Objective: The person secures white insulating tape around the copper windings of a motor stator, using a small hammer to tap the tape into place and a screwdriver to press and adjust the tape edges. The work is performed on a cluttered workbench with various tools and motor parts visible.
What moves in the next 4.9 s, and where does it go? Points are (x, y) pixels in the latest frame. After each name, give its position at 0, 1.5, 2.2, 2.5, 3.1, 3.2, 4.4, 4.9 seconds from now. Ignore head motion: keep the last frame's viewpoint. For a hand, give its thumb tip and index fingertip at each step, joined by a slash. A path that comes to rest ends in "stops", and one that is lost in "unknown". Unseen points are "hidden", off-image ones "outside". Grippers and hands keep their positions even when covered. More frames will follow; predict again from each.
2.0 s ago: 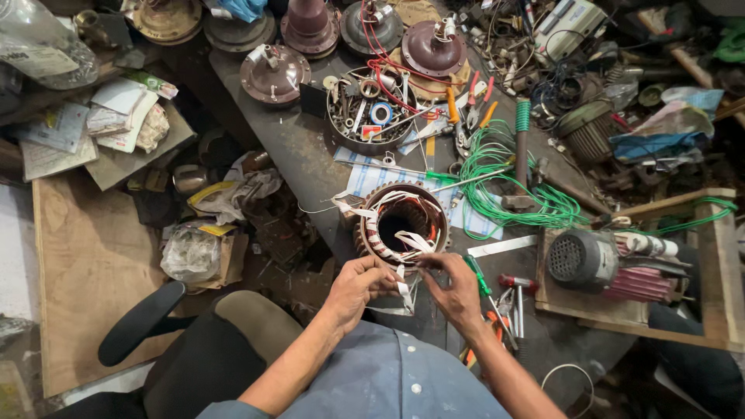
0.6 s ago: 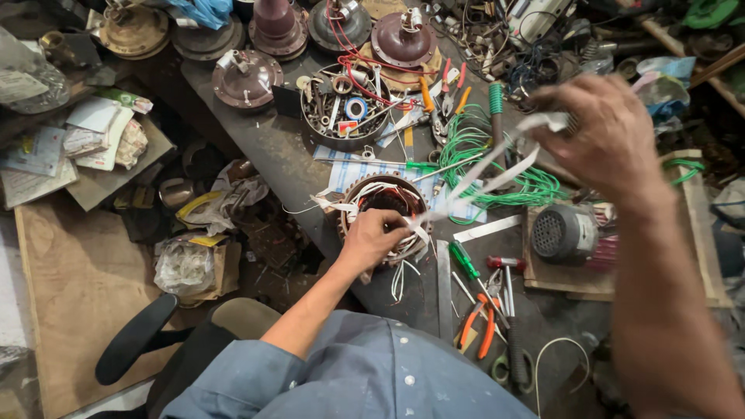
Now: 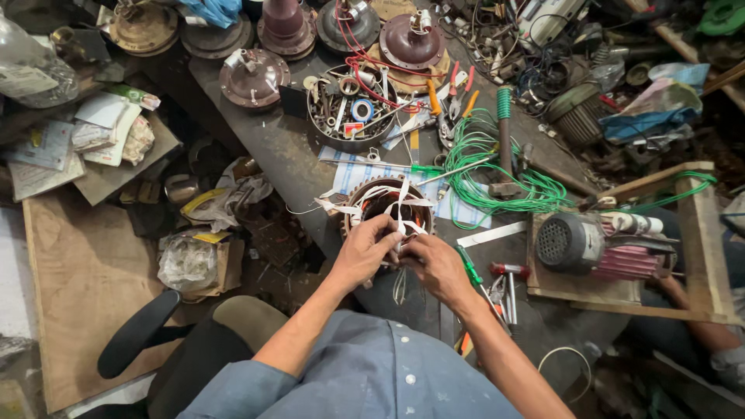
white insulating tape strip: (399, 219) (394, 216) (385, 227) (385, 228) (393, 232) (394, 232) (472, 332) (466, 349)
left hand: (399, 234)/(397, 239) (395, 206)/(389, 204) (392, 282)/(387, 255) (393, 275)/(390, 254) (394, 272)/(391, 248) stops
right hand: (405, 263)/(406, 253) (391, 244)/(398, 237) (394, 241)/(398, 236) (393, 238)/(398, 235) (416, 258)/(414, 243) (419, 253)/(415, 243) (571, 386)/(567, 375) (554, 353)/(560, 330)

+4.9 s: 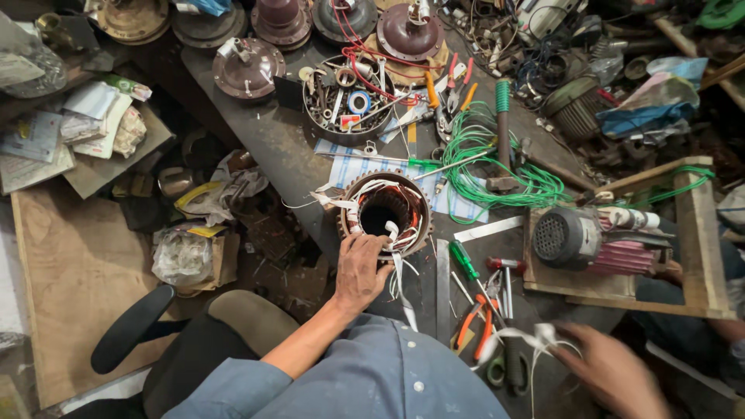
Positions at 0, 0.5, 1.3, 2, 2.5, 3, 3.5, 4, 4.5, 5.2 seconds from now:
white insulating tape strip: (466, 343) (426, 319) (429, 322) (430, 303) (400, 292) (403, 283) (405, 276) (409, 272) (411, 270) (418, 290)
left hand: (391, 267)/(388, 239) (392, 266)/(388, 240) (391, 268)/(388, 241) (392, 268)/(387, 240) (392, 269)/(387, 241) (393, 266)/(389, 240) (392, 267)/(388, 241) (395, 269)/(389, 243) (391, 254)/(393, 218) (396, 264)/(391, 220)
right hand: (553, 348)/(559, 325) (399, 268)/(407, 262) (402, 264)/(400, 270) (446, 324)/(455, 324) (407, 267)/(415, 264) (406, 268)/(404, 274) (406, 268)/(408, 279) (411, 276)/(411, 283) (414, 270)/(415, 275) (408, 263)/(407, 274)

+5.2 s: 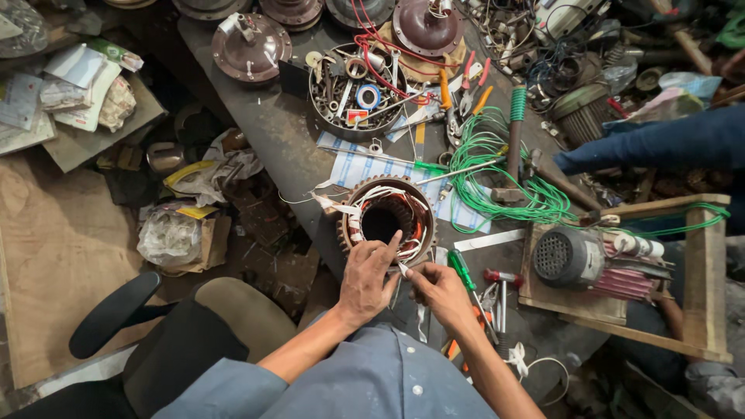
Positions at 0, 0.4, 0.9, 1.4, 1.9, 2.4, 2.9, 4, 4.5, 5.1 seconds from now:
white insulating tape strip: (417, 300) (418, 301) (418, 302) (414, 300) (425, 331) (428, 338) (417, 338) (409, 324) (409, 322) (408, 308)
small red-headed hammer: (504, 297) (504, 297) (504, 297) (504, 297) (504, 297) (502, 295) (514, 285) (419, 273) (428, 241) (412, 238)
left hand: (397, 274)/(398, 230) (400, 267)/(402, 228) (399, 264)/(397, 219) (399, 259)/(385, 210) (397, 282)/(405, 249) (402, 289)/(407, 281) (393, 295)/(400, 289) (387, 297)/(392, 296) (388, 301)/(392, 299) (390, 297)/(394, 293)
right hand: (409, 271)/(406, 282) (415, 261)/(408, 262) (413, 244)/(418, 236) (407, 240)/(404, 230) (449, 286)/(452, 273) (496, 335)/(509, 324) (499, 320)/(498, 314) (441, 308)/(436, 272) (456, 280)/(444, 237) (441, 274)/(424, 231)

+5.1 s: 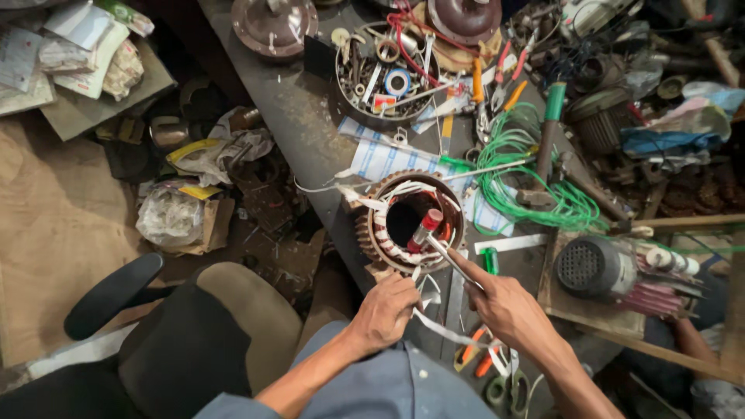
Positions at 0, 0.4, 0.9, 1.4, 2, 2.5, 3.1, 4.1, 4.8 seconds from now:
white insulating tape strip: (431, 324) (426, 338) (434, 337) (439, 346) (443, 324) (432, 339) (430, 348) (433, 359) (430, 352)
small red-headed hammer: (442, 249) (442, 250) (446, 300) (452, 296) (446, 286) (451, 257) (446, 257) (444, 294) (443, 302)
left hand: (411, 309)/(417, 305) (411, 314)/(417, 313) (411, 309)/(431, 305) (408, 310)/(427, 308) (408, 315)/(414, 318) (404, 317)/(409, 320) (404, 318)/(409, 322) (405, 313)/(418, 312) (399, 315)/(415, 311)
right hand: (469, 290)/(454, 243) (473, 290)/(457, 245) (489, 337)/(454, 300) (492, 318)/(456, 292) (491, 324)/(452, 285) (475, 306)/(463, 258) (471, 299)/(455, 247) (487, 325)/(451, 297) (493, 319)/(448, 286)

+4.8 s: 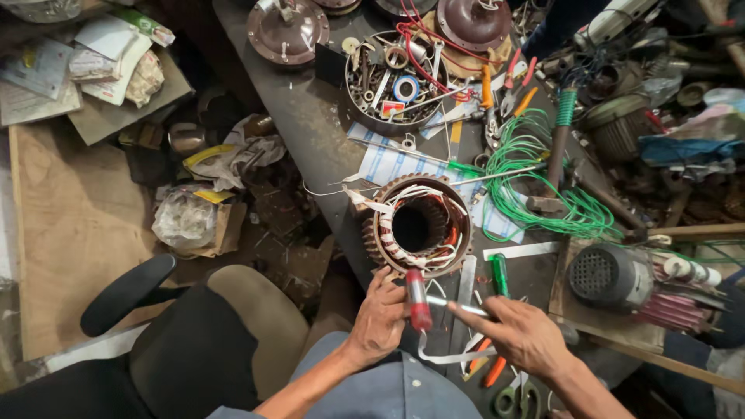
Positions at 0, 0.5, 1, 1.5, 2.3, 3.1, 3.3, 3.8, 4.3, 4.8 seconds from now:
white insulating tape strip: (433, 355) (433, 343) (441, 367) (435, 343) (434, 353) (430, 335) (429, 353) (437, 335) (436, 342) (429, 361)
small red-headed hammer: (445, 304) (442, 296) (450, 250) (447, 262) (446, 283) (443, 257) (441, 261) (457, 251) (456, 256) (440, 294)
left hand: (401, 318)/(417, 314) (399, 316)/(416, 313) (401, 319)/(408, 324) stops
right hand: (497, 322)/(451, 288) (491, 321)/(451, 286) (475, 300)/(459, 254) (474, 311)/(457, 265) (481, 327)/(451, 281) (462, 297)/(450, 251) (463, 292)/(451, 250) (473, 293)/(465, 247) (482, 293)/(460, 248) (475, 329)/(443, 283)

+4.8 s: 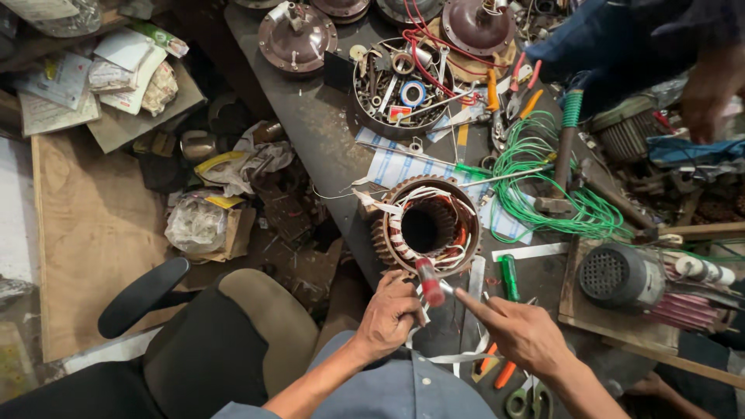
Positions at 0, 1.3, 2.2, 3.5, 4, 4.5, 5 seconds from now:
white insulating tape strip: (442, 356) (452, 317) (448, 316) (468, 302) (473, 320) (465, 311) (464, 316)
small red-headed hammer: (452, 291) (521, 304) stops
left hand: (408, 314)/(419, 318) (463, 264)/(478, 248) (412, 279)/(426, 233) (419, 295)/(444, 255) (428, 286)/(433, 230) (436, 259)/(426, 204) (436, 262)/(429, 205)
right hand: (488, 326)/(455, 279) (441, 274)/(450, 250) (447, 276)/(436, 272) (465, 269)/(462, 267) (443, 252)/(440, 244) (434, 243)/(431, 236) (434, 247)/(432, 241)

